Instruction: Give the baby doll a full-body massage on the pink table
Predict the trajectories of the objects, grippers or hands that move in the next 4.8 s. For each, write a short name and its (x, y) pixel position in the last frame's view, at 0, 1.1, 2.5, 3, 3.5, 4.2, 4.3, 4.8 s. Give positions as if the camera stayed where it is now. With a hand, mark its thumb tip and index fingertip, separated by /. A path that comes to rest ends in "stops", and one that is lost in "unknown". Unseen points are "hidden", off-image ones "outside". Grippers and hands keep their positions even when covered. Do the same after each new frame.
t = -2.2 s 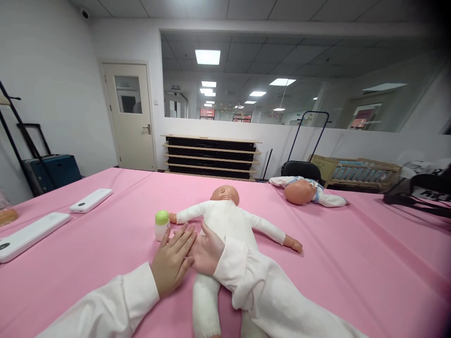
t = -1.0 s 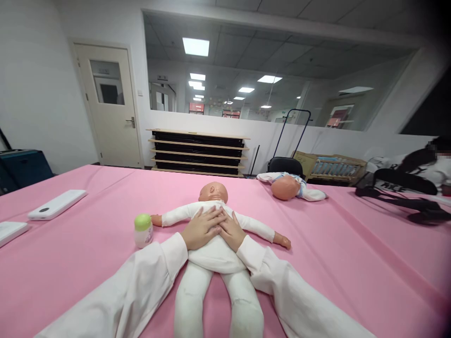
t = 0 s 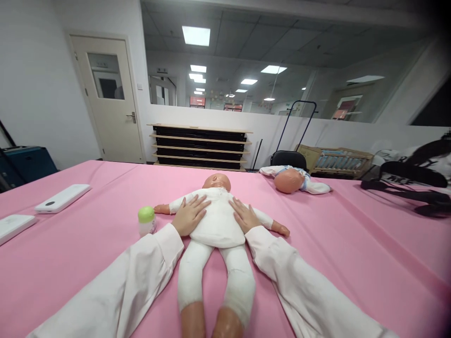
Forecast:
left hand: (205, 211)/(210, 202) (216, 246)/(226, 234) (212, 227)/(212, 219) (200, 223)/(206, 208) (204, 225)/(208, 210) (202, 217)/(209, 208) (195, 213)/(201, 203) (188, 211)/(192, 199)
right hand: (233, 213)/(228, 202) (227, 235)/(216, 222) (234, 217)/(230, 219) (231, 221)/(229, 212) (229, 227)/(221, 212) (226, 221)/(221, 207) (232, 217)/(228, 206) (235, 218)/(231, 206)

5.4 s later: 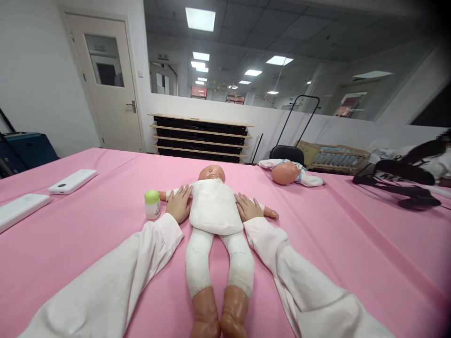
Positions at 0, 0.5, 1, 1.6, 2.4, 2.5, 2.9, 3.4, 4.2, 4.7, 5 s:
left hand: (185, 202)/(191, 186) (189, 227)/(199, 221) (206, 286)/(222, 281) (216, 320)/(229, 309) unknown
right hand: (240, 204)/(238, 194) (240, 234)/(230, 228) (237, 289)/(218, 277) (244, 327)/(220, 319) (221, 234)/(222, 229) (223, 235)/(223, 232) (222, 219)/(221, 223) (221, 210)/(218, 200) (222, 220)/(219, 218) (226, 221)/(223, 222) (227, 220)/(224, 221)

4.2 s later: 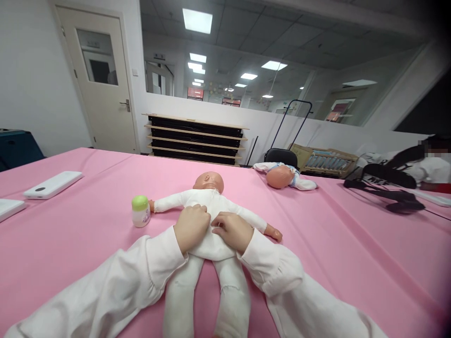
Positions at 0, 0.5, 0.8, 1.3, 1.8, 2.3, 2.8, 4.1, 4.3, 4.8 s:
left hand: (205, 218)/(204, 224) (205, 224)/(204, 229) (204, 219)/(201, 223) (202, 208)/(202, 212) (200, 202)/(201, 202) (203, 213)/(204, 211) (204, 221)/(205, 225) (205, 219)/(205, 223) (204, 217)/(204, 220) (203, 210)/(205, 212)
right hand: (214, 228)/(212, 226) (219, 229)/(215, 230) (220, 227)/(217, 228) (218, 216)/(214, 214) (221, 211)/(217, 205) (218, 217)/(214, 214) (217, 226)/(214, 226) (216, 230)/(215, 228) (217, 229)/(215, 227) (221, 218)/(217, 218)

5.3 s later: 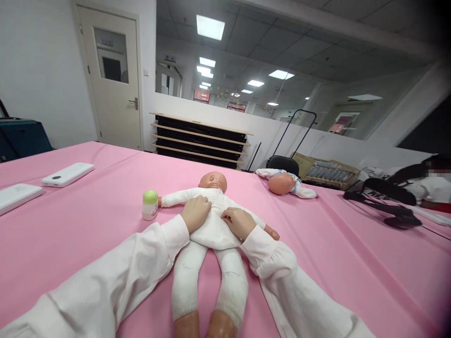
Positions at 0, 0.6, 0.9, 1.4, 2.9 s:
left hand: (208, 206)/(209, 210) (210, 201)/(210, 204) (207, 211)/(209, 213) (197, 227)/(202, 222) unknown
right hand: (225, 217)/(222, 220) (219, 208)/(215, 205) (219, 217)/(214, 217) (226, 233)/(217, 228) (222, 172)/(219, 174)

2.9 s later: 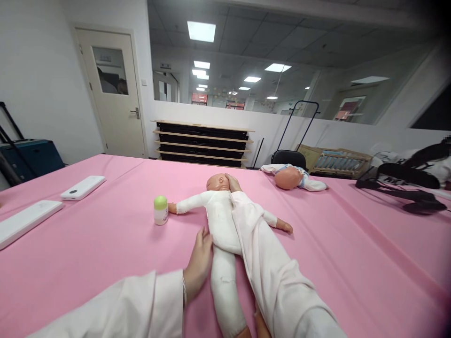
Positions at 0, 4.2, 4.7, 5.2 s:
baby doll with white cloth body: (224, 225) (227, 227) (235, 218) (235, 218)

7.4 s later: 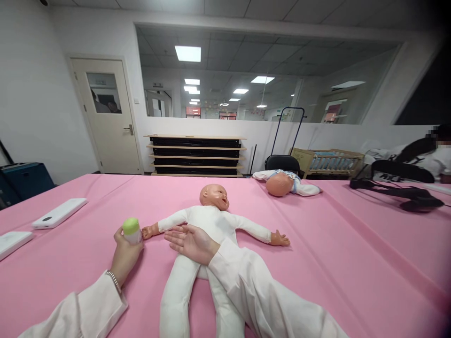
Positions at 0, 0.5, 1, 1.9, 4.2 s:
baby doll with white cloth body: (210, 238) (210, 238) (210, 238) (210, 238) (381, 248)
left hand: (145, 239)/(126, 226) (144, 238)/(123, 226) (143, 236)/(139, 224) (160, 260)/(174, 250) (181, 281)/(192, 284)
right hand: (180, 229)/(173, 229) (180, 228)/(173, 228) (179, 228)/(173, 230) (179, 229)/(170, 232) (314, 216)/(303, 222)

